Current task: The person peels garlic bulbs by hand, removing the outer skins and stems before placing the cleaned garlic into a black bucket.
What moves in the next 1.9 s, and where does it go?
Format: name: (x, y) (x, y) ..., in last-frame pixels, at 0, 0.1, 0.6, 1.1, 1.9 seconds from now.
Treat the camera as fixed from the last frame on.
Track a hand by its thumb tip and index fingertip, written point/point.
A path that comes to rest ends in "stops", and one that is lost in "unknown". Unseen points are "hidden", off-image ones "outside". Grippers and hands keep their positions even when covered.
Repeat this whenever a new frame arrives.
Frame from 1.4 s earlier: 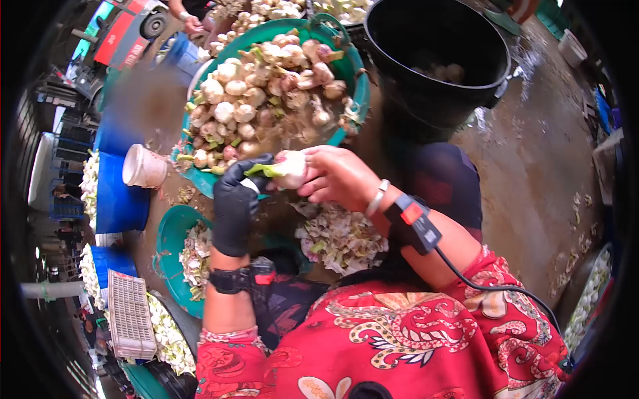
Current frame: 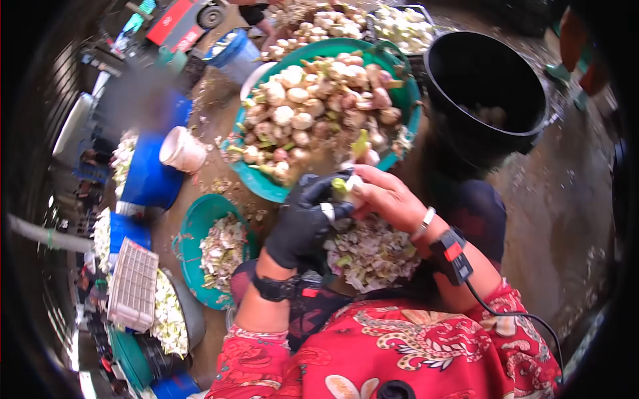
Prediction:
white garlic bulb with green stem: (350, 189) (352, 186) (348, 194) (337, 185) (323, 172)
left hand: (348, 207)/(345, 176) (350, 207)/(350, 181) (326, 188)/(331, 176) (302, 175)/(317, 164) (304, 171)/(319, 162)
right hand: (358, 183)/(346, 176) (358, 182)/(348, 175) (369, 157)/(367, 146) (353, 184)/(354, 175) (372, 184)/(367, 183)

